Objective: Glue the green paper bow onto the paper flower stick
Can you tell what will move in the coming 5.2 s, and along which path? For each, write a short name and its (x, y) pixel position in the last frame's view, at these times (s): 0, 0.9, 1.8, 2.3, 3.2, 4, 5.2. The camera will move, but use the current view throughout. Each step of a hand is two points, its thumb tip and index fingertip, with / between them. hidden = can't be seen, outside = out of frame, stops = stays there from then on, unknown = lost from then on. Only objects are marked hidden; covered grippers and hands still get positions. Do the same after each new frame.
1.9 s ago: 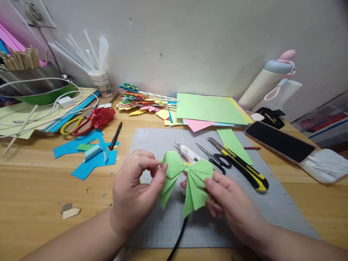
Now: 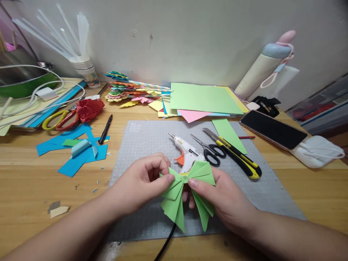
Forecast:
green paper bow: (186, 186) (184, 186) (186, 179) (185, 180) (188, 177) (175, 170) (173, 178)
left hand: (175, 175)/(166, 184) (172, 175)/(165, 184) (177, 173)/(162, 183) (182, 178)/(182, 187) (174, 164)/(166, 170) (179, 172)/(176, 164) (173, 183)/(170, 185)
right hand: (186, 180)/(184, 184) (183, 181)/(183, 189) (187, 176)/(184, 178) (186, 177)/(183, 179) (190, 171)/(186, 172) (196, 167)/(198, 155) (188, 176)/(192, 180)

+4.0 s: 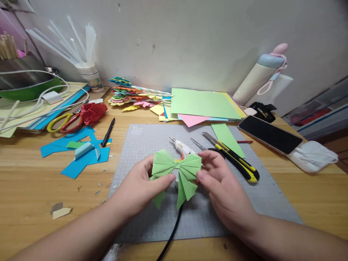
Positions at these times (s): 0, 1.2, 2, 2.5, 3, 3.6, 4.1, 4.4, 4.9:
green paper bow: (177, 173) (174, 180) (168, 155) (165, 157) (158, 160) (155, 160) (172, 138) (170, 144) (147, 133)
white hot glue gun: (183, 148) (183, 148) (183, 148) (183, 148) (183, 148) (183, 148) (183, 148) (183, 148) (186, 157)
left hand: (180, 174)/(177, 166) (175, 184)/(172, 187) (166, 161)/(164, 149) (171, 163)/(169, 160) (167, 161)/(165, 156) (165, 159)/(166, 156) (160, 151)/(162, 150) (167, 170)/(165, 163) (150, 155)/(154, 156)
right hand: (196, 169)/(198, 158) (189, 178)/(193, 182) (181, 153)/(188, 159) (177, 162)/(183, 166) (175, 168)/(177, 174) (177, 171)/(182, 179) (191, 159)/(189, 160) (185, 165)/(185, 166) (182, 173)/(177, 168)

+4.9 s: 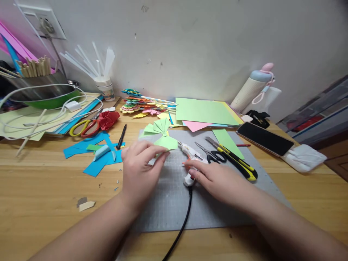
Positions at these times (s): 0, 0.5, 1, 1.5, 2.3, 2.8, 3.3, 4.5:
green paper bow: (162, 135) (145, 121) (146, 122) (145, 123) (147, 121) (145, 120) (144, 120) (136, 115)
white hot glue gun: (192, 157) (188, 148) (198, 145) (203, 150) (216, 191) (205, 180) (206, 180) (200, 167)
left hand: (165, 153)/(168, 154) (153, 144)/(155, 144) (152, 145)/(155, 143) (151, 142)/(154, 143) (154, 143)/(156, 146) (146, 140)/(151, 145) (145, 140)/(150, 145) (143, 137)/(145, 142)
right hand: (190, 170)/(185, 167) (188, 165)/(189, 162) (204, 145)/(188, 144) (196, 161)/(188, 163) (199, 188)/(194, 178) (196, 193)/(188, 179) (196, 193)/(188, 181) (194, 177)/(183, 172)

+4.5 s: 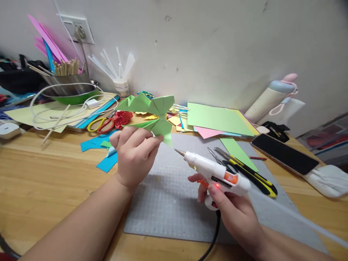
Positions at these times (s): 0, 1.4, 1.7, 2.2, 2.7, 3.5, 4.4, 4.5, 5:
green paper bow: (154, 117) (189, 165) (187, 171) (189, 171) (192, 172) (192, 172) (192, 167) stops
white hot glue gun: (215, 175) (201, 182) stops
left hand: (158, 138)/(161, 143) (173, 149)/(165, 134) (185, 159)/(187, 159) (189, 159)/(188, 163) (194, 165)/(192, 166) (192, 164)/(193, 164) (194, 161)/(193, 161) stops
right hand: (208, 184)/(196, 178) (217, 172)/(217, 175) (214, 174)/(213, 179) (211, 172)/(214, 182) (211, 173)/(216, 180) (206, 171)/(210, 176) (212, 161)/(200, 168) (215, 160)/(201, 169) (208, 162)/(199, 167)

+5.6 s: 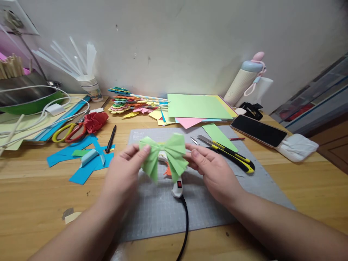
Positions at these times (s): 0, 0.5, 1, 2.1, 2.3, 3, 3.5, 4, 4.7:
green paper bow: (163, 154) (132, 138) (141, 139) (141, 139) (141, 139) (141, 139) (141, 139) (141, 139) (137, 140)
white hot glue gun: (176, 173) (172, 163) (173, 167) (193, 146) (203, 143) (211, 148) (328, 137) (281, 147) (224, 150)
blue paper flower on striped stick: (133, 96) (133, 96) (133, 96) (133, 96) (133, 96) (138, 86) (179, 152) (178, 156) (178, 156)
left hand: (152, 146)/(151, 149) (120, 136)/(114, 131) (134, 144)/(130, 147) (186, 181)/(174, 193) (161, 123)/(156, 126) (161, 104)/(163, 101) (193, 215)/(197, 207) (180, 194)/(192, 187) (134, 138)/(131, 137)
right hand: (190, 151)/(180, 149) (176, 194)/(174, 197) (173, 194)/(174, 199) (188, 159)/(177, 166) (194, 152)/(185, 158) (207, 161)/(194, 167) (297, 160)/(270, 171) (263, 168)/(240, 172) (217, 165)/(203, 163)

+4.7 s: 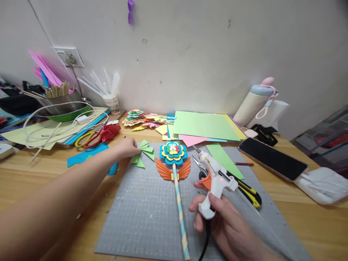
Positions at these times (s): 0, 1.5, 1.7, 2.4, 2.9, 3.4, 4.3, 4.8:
green paper bow: (142, 152) (147, 182) (142, 176) (135, 179) (143, 189) (157, 185) (156, 197) (151, 177)
white hot glue gun: (216, 177) (215, 182) (208, 182) (194, 183) (193, 185) (207, 173) (201, 178) (205, 177)
left hand: (139, 150)/(137, 148) (145, 173)/(150, 164) (142, 170)/(155, 165) (146, 177)/(151, 161) (151, 208)/(167, 175) outside/(172, 195) (152, 179)/(147, 183) (141, 167)/(140, 171)
right hand: (209, 191)/(197, 186) (215, 191)/(197, 194) (201, 188)/(191, 199) (187, 195)/(178, 193) (191, 194)/(179, 184) (208, 183)/(198, 174) (197, 188)/(187, 182) (203, 189)/(190, 184)

